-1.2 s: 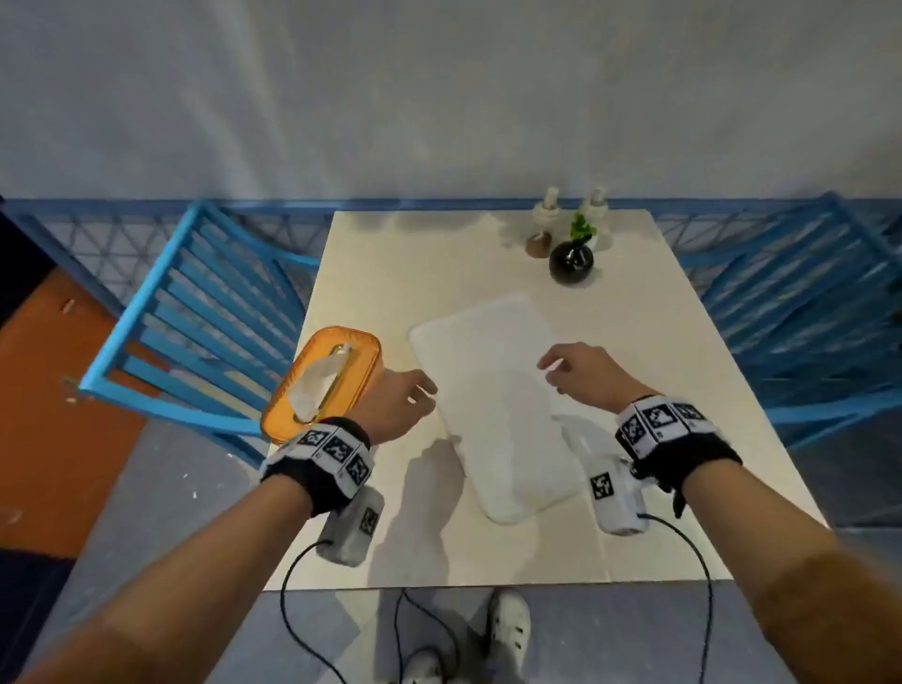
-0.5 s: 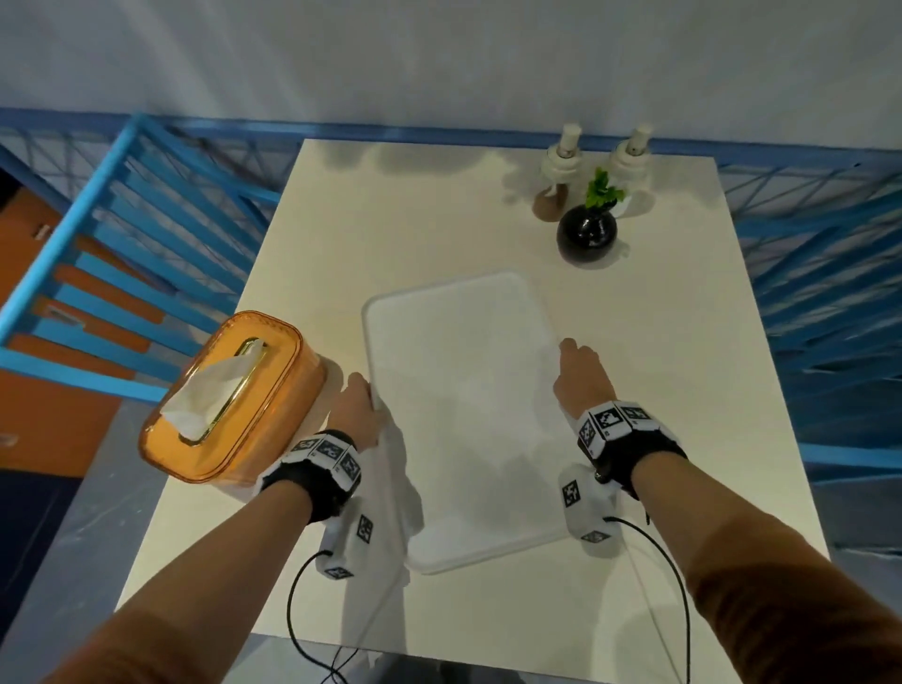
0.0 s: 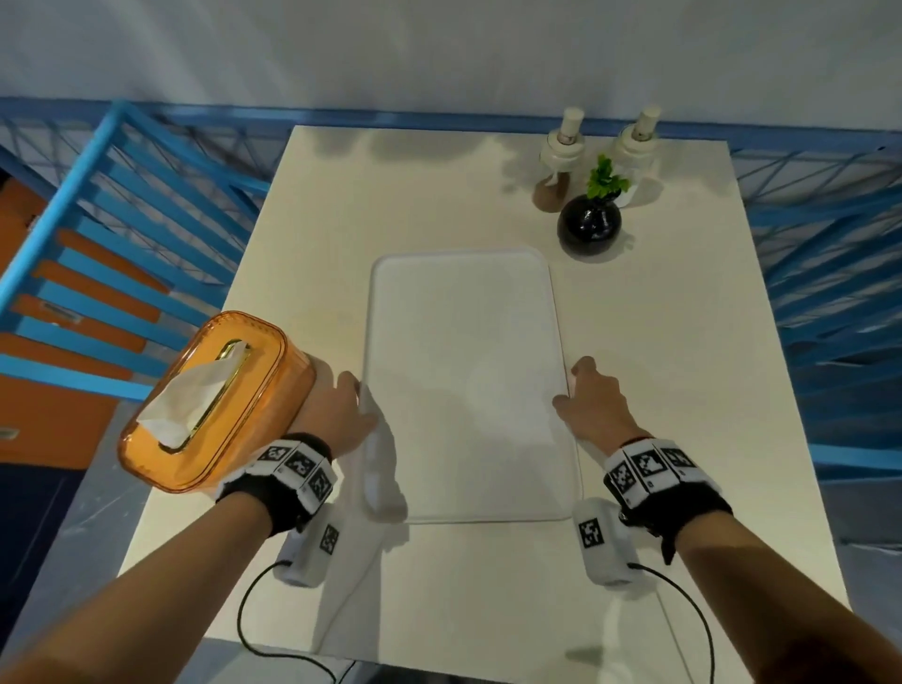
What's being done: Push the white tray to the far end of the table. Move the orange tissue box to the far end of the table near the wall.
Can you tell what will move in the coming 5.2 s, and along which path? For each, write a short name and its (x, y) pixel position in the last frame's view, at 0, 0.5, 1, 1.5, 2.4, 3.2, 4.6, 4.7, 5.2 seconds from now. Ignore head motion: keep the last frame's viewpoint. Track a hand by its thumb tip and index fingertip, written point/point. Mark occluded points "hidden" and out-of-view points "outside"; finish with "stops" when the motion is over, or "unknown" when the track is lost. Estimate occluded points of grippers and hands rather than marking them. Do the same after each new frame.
white tray: (465, 381) (456, 332) (444, 278) (444, 232) (446, 220) stops
orange tissue box: (216, 403) (216, 403) (216, 403) (216, 403) (216, 403) (216, 403) (236, 266) (248, 243) (290, 172)
left hand: (383, 405)/(362, 393) (353, 358)/(351, 354) (349, 302)/(343, 296) (353, 253)/(346, 246) (355, 242)/(351, 235) (248, 270)/(261, 256) (184, 267)/(191, 283) (198, 241)/(201, 258) (243, 165)/(235, 163)
right hand: (560, 398)/(576, 376) (552, 371)/(549, 349) (535, 311)/(530, 301) (522, 268)/(530, 260) (533, 257)/(538, 256) (338, 335)/(337, 327) (267, 271)/(286, 233) (278, 249)/(296, 217) (320, 179)/(338, 159)

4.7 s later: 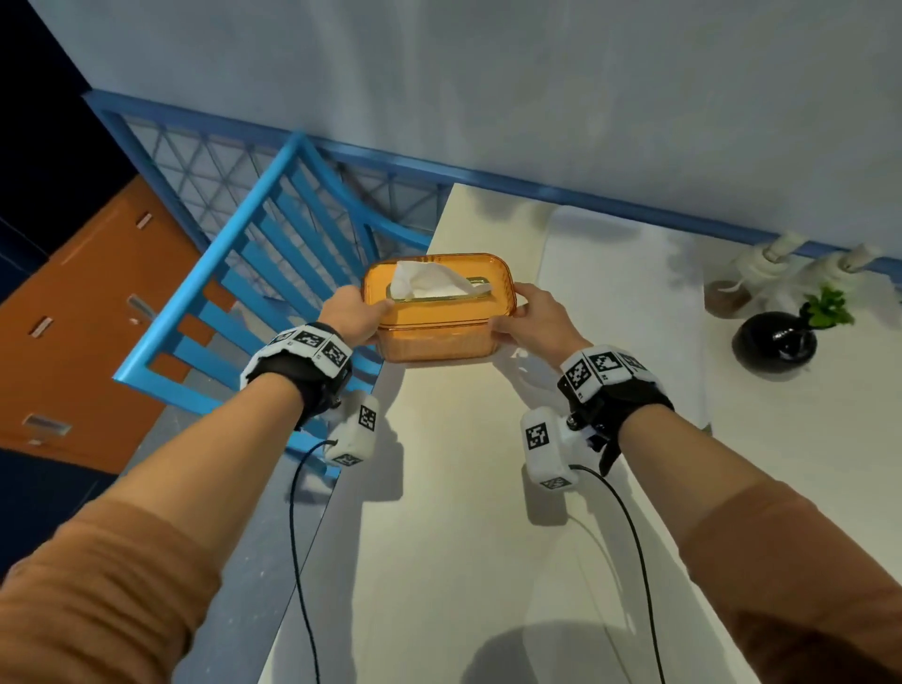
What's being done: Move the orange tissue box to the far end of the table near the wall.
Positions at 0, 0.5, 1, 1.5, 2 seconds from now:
orange tissue box: (438, 307) (477, 243) (490, 221) (494, 207) (495, 204)
left hand: (392, 299)/(376, 311) (435, 226)/(416, 219) (441, 202)/(439, 192) (448, 185)/(445, 178) (451, 179)/(449, 174)
right hand: (490, 326)/(501, 292) (521, 256)/(534, 237) (532, 230)/(540, 217) (536, 213)/(543, 203) (537, 213)/(543, 206)

